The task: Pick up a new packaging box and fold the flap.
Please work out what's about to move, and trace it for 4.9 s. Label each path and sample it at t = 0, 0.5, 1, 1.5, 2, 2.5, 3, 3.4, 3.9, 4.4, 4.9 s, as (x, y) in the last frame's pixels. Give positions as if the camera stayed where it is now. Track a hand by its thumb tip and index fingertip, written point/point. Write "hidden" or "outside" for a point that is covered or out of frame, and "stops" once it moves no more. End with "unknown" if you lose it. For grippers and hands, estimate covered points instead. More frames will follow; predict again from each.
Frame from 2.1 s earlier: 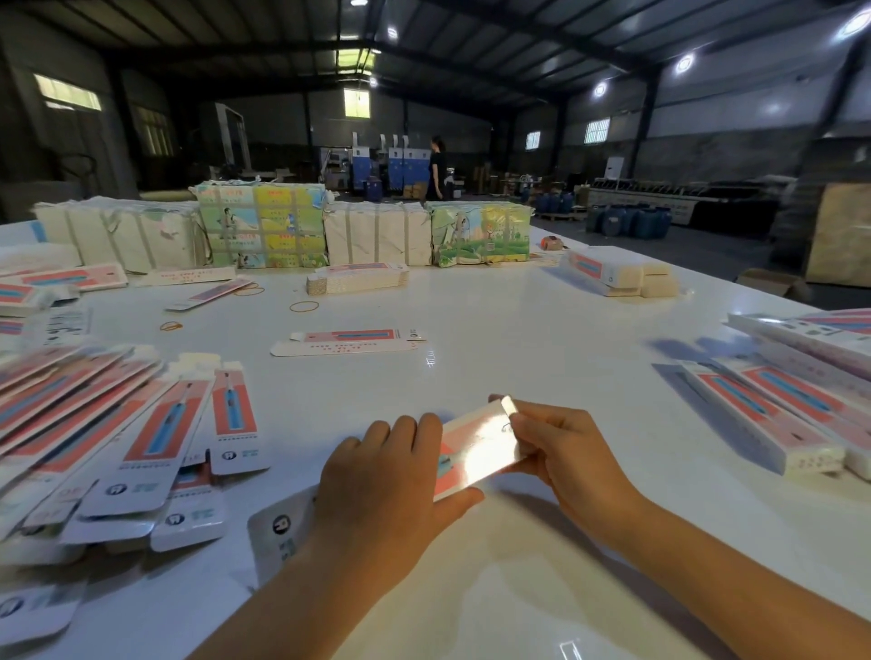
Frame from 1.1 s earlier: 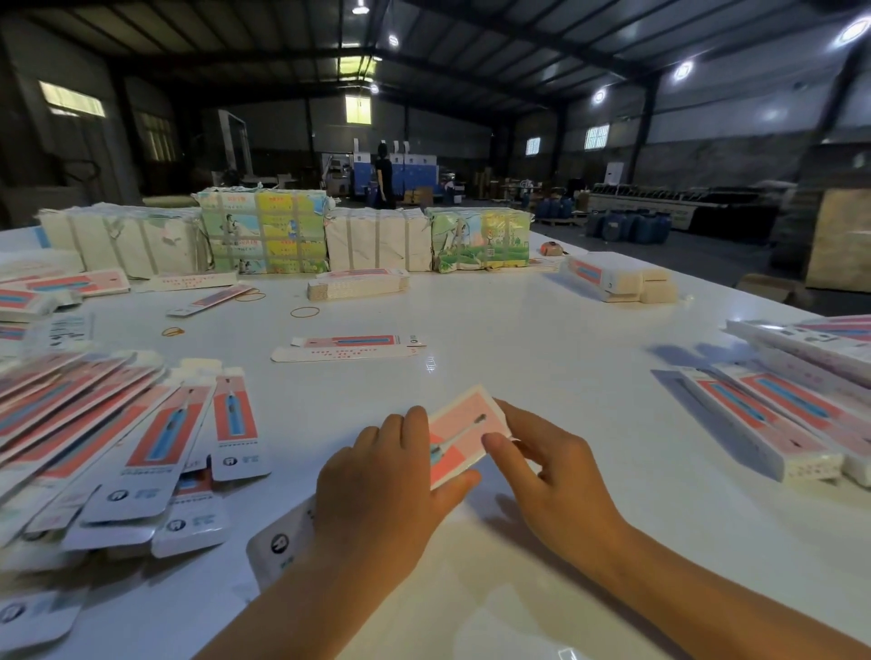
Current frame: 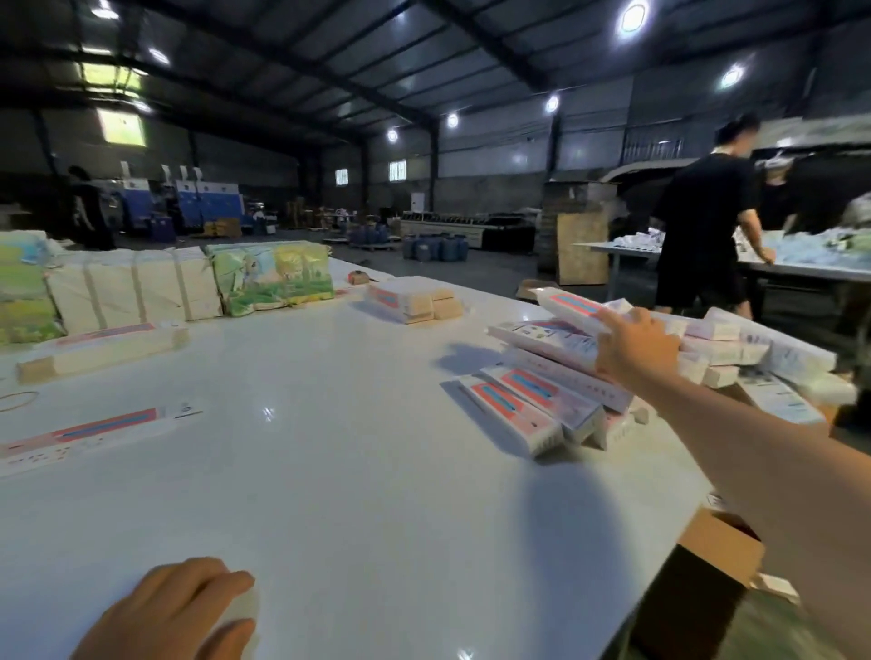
pink and white toothbrush box: (592, 314) (526, 344) stops
pink and white toothbrush box: hidden hidden hidden outside outside outside (219, 530) (199, 567) (158, 555) (176, 563) (181, 572)
left hand: (250, 587)/(255, 572) (248, 611)/(264, 567) unknown
right hand: (611, 337)/(602, 314) (305, 486)/(300, 489) unknown

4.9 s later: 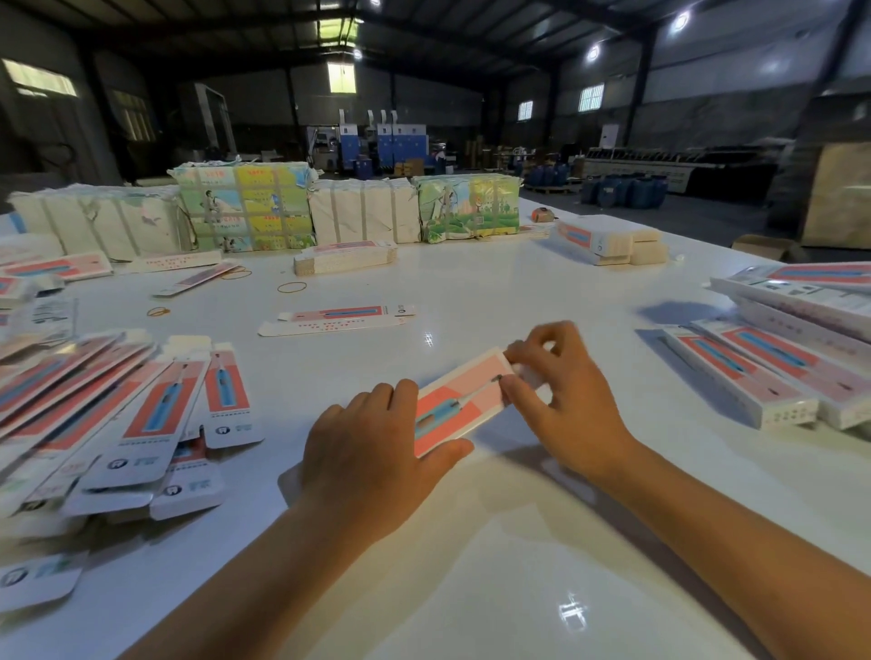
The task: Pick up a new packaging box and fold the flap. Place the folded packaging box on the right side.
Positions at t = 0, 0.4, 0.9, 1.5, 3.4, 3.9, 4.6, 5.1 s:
pink and white toothbrush box: hidden hidden hidden hidden outside (95, 390) (391, 368) (434, 430)
left hand: (468, 452)/(410, 419) (474, 460)/(426, 388) (466, 454)/(405, 420) (468, 439)/(409, 418) unknown
right hand: (504, 369)/(498, 354) (492, 371)/(483, 379) (517, 362)/(481, 366) (480, 389)/(470, 372) unknown

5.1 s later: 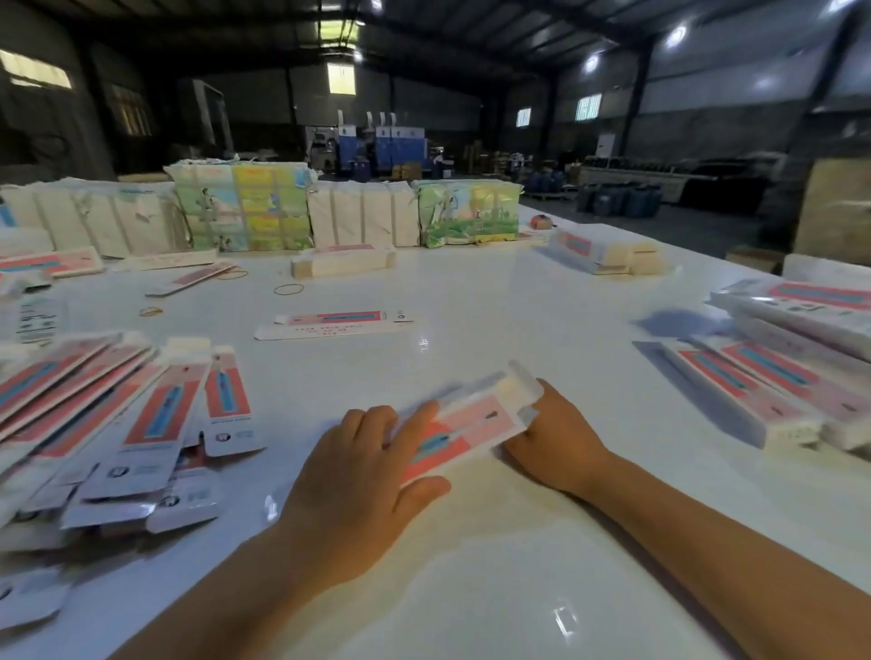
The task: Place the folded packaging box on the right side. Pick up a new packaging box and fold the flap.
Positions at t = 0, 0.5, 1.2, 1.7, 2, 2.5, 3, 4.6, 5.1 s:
pink and white toothbrush box: (433, 442) (402, 412) (427, 431) (434, 426) (438, 427) (441, 432) (431, 427) hidden hidden
left hand: (450, 472)/(426, 412) (419, 454)/(390, 388) (427, 490)/(407, 410) (467, 493)/(447, 379) (466, 471)/(438, 367) (449, 490)/(419, 411) (445, 475)/(409, 401) unknown
right hand: (497, 422)/(492, 406) (481, 389)/(475, 397) (493, 402)/(467, 395) (489, 386)/(472, 384) (504, 364)/(469, 385) (521, 387)/(495, 401) (477, 404)/(459, 382) unknown

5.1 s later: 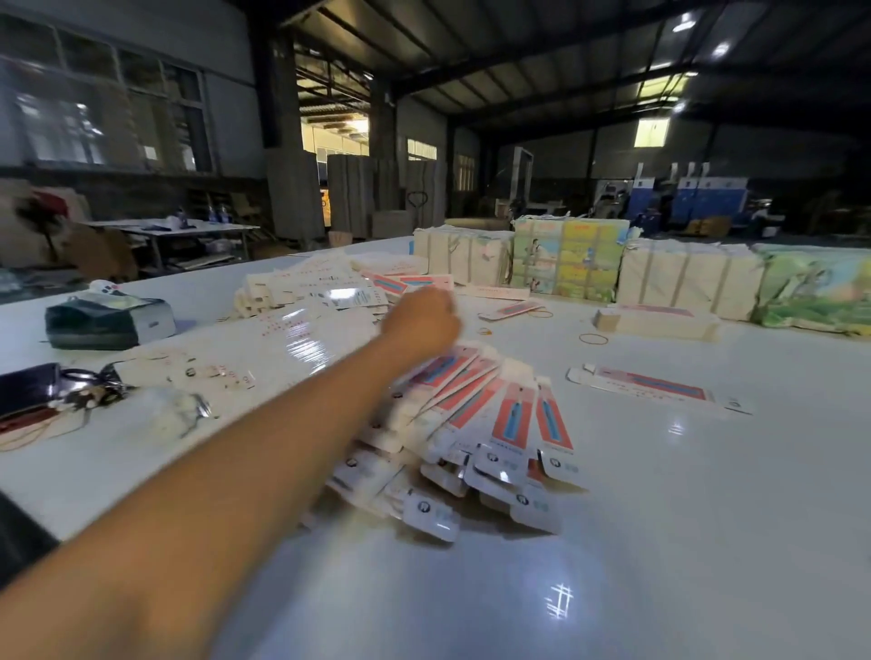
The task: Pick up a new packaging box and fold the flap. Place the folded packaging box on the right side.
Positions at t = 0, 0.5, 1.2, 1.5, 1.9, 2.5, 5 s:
pink and white toothbrush box: (388, 365) (394, 321) (710, 559) (722, 536) (726, 555) (742, 556) hidden
left hand: (453, 316)/(452, 317) (438, 326)/(397, 324) (842, 624)/(841, 520) (833, 603)/(793, 508) (843, 655)/(802, 534) outside/(818, 528) (840, 640)/(822, 609)

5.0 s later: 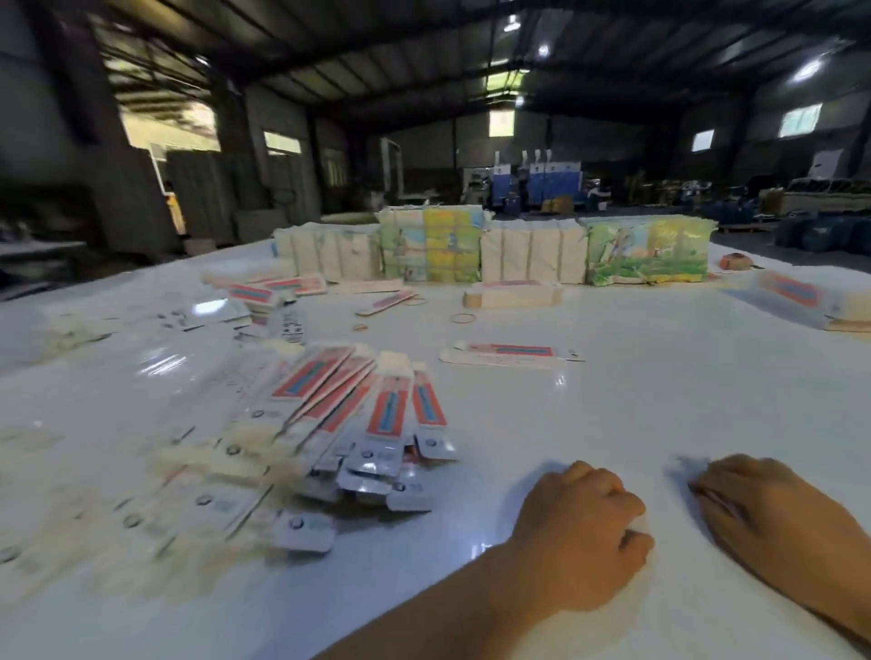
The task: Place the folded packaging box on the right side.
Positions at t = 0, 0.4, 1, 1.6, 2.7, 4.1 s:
pink and white toothbrush box: (308, 376) (308, 376) (414, 410) (585, 465) (575, 461) (605, 486)
pink and white toothbrush box: hidden hidden hidden (609, 505) (559, 442) (559, 442)

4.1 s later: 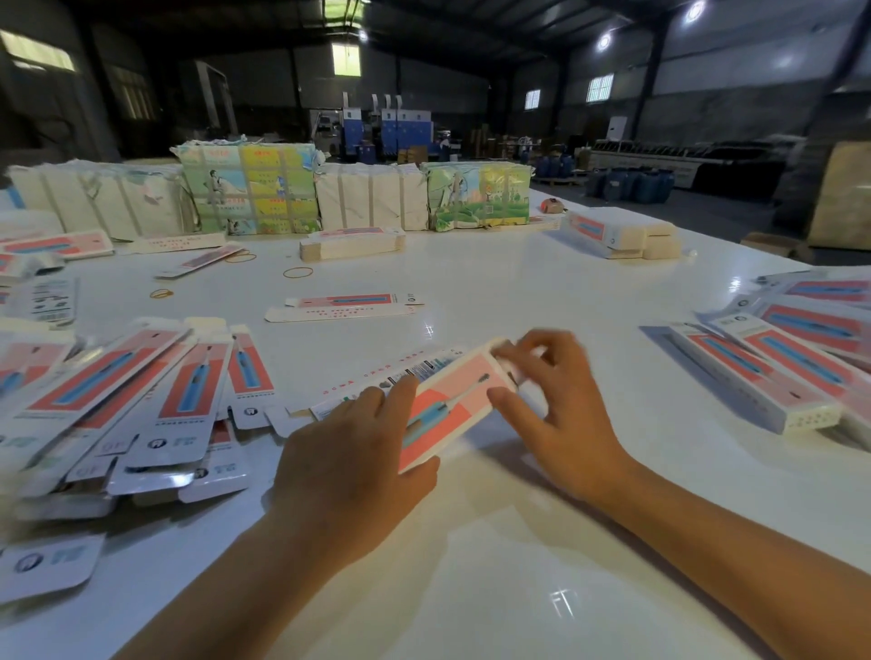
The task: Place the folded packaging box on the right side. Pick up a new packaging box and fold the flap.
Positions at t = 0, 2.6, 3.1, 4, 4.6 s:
pink and white toothbrush box: (422, 422) outside hidden hidden hidden
pink and white toothbrush box: (385, 382) (385, 382) (385, 382) (394, 364) (427, 434)
left hand: (436, 466)/(408, 379) (459, 433)/(452, 454) (487, 470)/(497, 443) (388, 364)/(375, 345) (464, 458)/(419, 372)
right hand: (492, 383)/(486, 341) outside (527, 396)/(526, 408) (529, 396)/(526, 407) (547, 385)/(529, 386)

